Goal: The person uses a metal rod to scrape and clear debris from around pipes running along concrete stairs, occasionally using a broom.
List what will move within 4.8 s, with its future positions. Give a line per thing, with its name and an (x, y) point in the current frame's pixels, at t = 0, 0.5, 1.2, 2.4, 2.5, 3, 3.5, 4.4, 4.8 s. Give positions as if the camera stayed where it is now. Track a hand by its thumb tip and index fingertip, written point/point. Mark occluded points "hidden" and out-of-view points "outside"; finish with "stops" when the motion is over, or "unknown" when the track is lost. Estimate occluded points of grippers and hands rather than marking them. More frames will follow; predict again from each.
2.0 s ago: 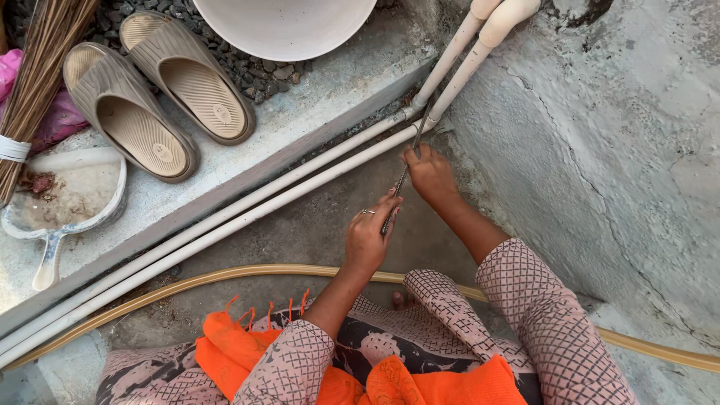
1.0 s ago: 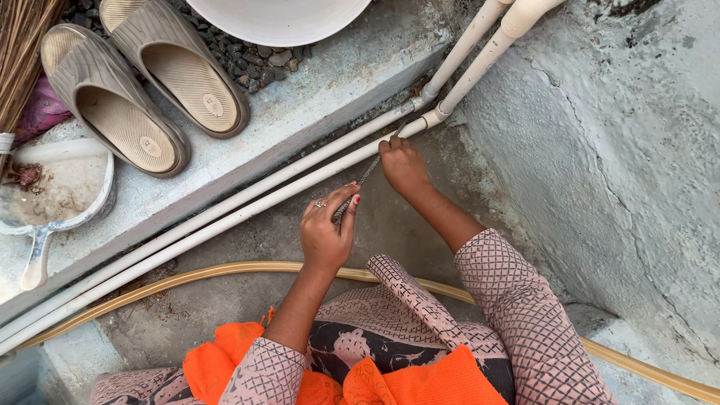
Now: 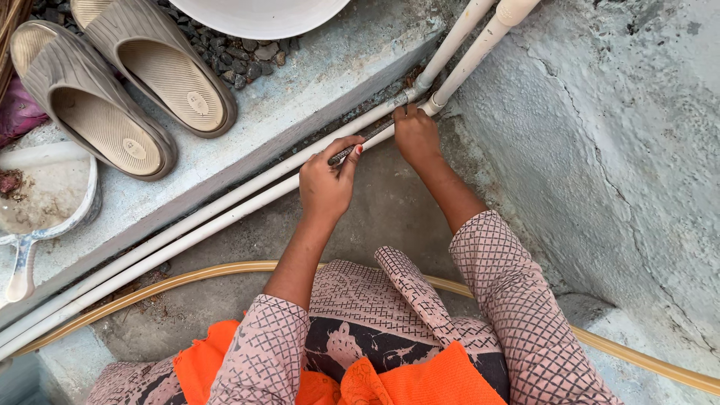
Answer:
ribbed metal rod: (372, 133) (382, 143) (357, 136) (475, 103) (468, 109) (464, 119) (492, 90) (483, 59) (478, 83)
left hand: (361, 147)/(361, 141) (369, 165)/(368, 156) (339, 153)/(340, 144) (307, 245)/(306, 227) (309, 243)/(308, 225) (323, 239)/(324, 224) (338, 228)/(341, 214) (338, 212)/(343, 201) (351, 205)/(357, 194)
right hand: (403, 121)/(402, 116) (405, 130)/(405, 126) (393, 123)/(393, 120) (418, 110)/(421, 113) (416, 114)/(422, 117) (412, 118)/(414, 121) (438, 82)/(442, 84) (428, 67)/(431, 70) (421, 84)/(423, 87)

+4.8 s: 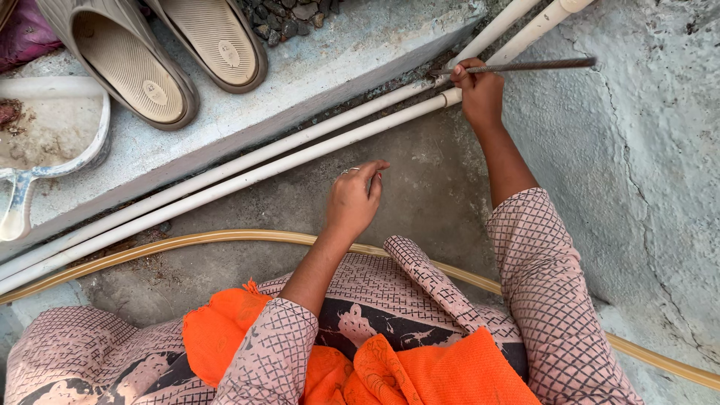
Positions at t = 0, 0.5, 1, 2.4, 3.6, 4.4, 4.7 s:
ribbed metal rod: (513, 68) (522, 79) (518, 104) (483, 151) (426, 126) (453, 128) (416, 146)
left hand: (378, 175)/(385, 165) (385, 172)/(390, 164) (384, 175)/(389, 168) (385, 179)/(391, 169) (329, 181)/(318, 159) (398, 172)/(396, 138) (414, 199)/(421, 162)
right hand: (456, 62)/(456, 67) (455, 75)/(453, 77) (463, 81)/(462, 83) (436, 119)/(432, 115) (356, 131)/(359, 147) (450, 90)/(452, 100) (424, 102)/(432, 108)

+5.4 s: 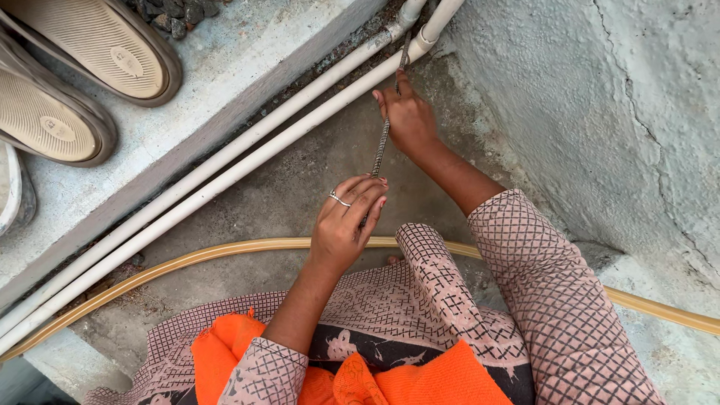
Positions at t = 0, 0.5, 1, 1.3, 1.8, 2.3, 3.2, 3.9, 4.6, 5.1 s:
ribbed metal rod: (387, 124) (368, 124) (317, 79) (299, 31) (255, 41) (237, 89) (270, 86) (293, 90) (293, 95) (290, 99)
left hand: (382, 198)/(382, 184) (362, 200)/(360, 182) (269, 99)/(255, 75) (239, 18)/outside (193, 21)/outside (189, 80)/(173, 62) (205, 136)/(199, 120) (232, 149)/(233, 137) (242, 160)/(239, 149) (234, 160)/(231, 150)
right hand: (375, 95)/(389, 97) (353, 101)/(372, 102) (339, 50)/(362, 51) (333, 24)/(353, 26) (301, 52)/(314, 40) (276, 89)/(288, 80) (324, 49)/(321, 44) (335, 60)/(331, 50) (330, 56)/(325, 52) (324, 71)/(323, 63)

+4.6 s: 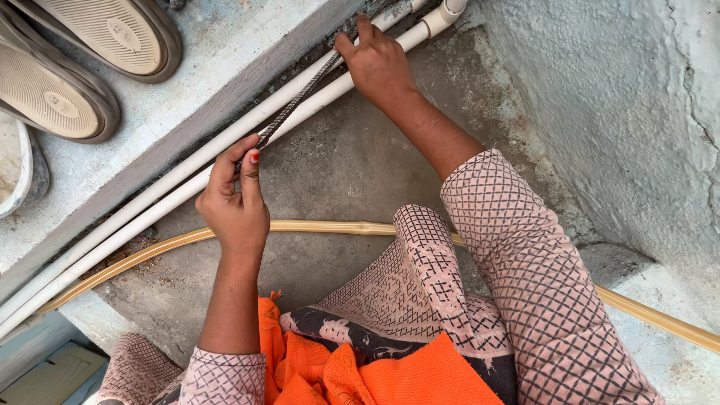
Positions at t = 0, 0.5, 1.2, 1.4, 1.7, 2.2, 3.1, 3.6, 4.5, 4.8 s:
ribbed metal rod: (312, 84) (309, 89) (280, 110) (291, 103) (276, 105) (269, 113) (283, 118) (311, 88) (383, 115) (437, 121)
left hand: (253, 153)/(251, 140) (245, 152)/(243, 141) (209, 165)/(209, 156) (225, 163)/(223, 153) (199, 167)/(197, 156) (195, 173)/(194, 167) (193, 194)/(192, 184) (236, 152)/(234, 139) (345, 202)/(341, 189) (424, 221)/(421, 205)
right hand: (354, 43)/(349, 38) (347, 58)/(346, 50) (339, 75)/(331, 66) (338, 75)/(332, 66) (330, 77)/(322, 71) (319, 76)/(313, 69) (328, 93)/(319, 86) (360, 59)/(353, 49) (416, 67)/(414, 54) (439, 62)/(443, 52)

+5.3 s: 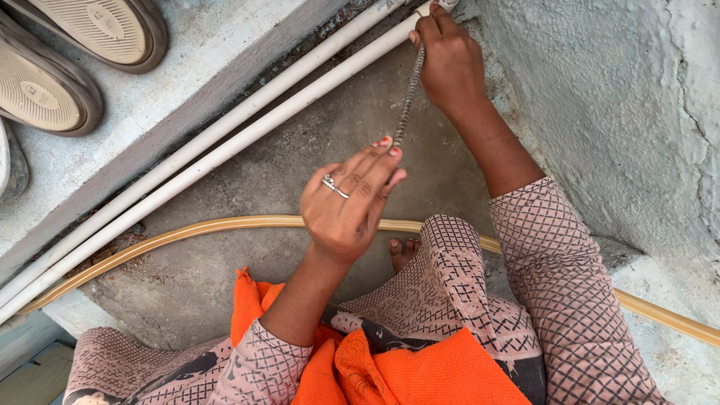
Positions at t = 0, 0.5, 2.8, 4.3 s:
ribbed metal rod: (414, 81) (274, 101) hidden outside
left hand: (399, 170)/(388, 149) (220, 135)/(192, 113) (301, 127)/(275, 87) (305, 117)/(278, 83)
right hand: (415, 31)/(423, 28) (312, 80)/(319, 72) outside outside

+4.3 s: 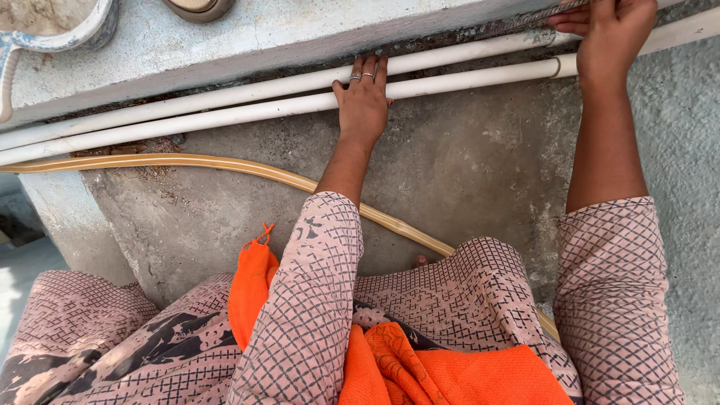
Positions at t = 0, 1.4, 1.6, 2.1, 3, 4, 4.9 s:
ribbed metal rod: (551, 12) (556, 25) (587, 60) (569, 109) (576, 127) (614, 220) (490, 119)
left hand: (390, 99)/(381, 56) (384, 101)/(379, 58) (384, 109)/(378, 65) (376, 160)/(382, 122) (354, 199)/(356, 172) (371, 184)/(375, 159) (380, 175)/(387, 148)
right hand: outside (567, 11)/(553, 14) (552, 47)/(545, 45) (483, 92)/(479, 89) (508, 104)/(506, 103) (573, 149)/(569, 141) (509, 81)/(513, 86)

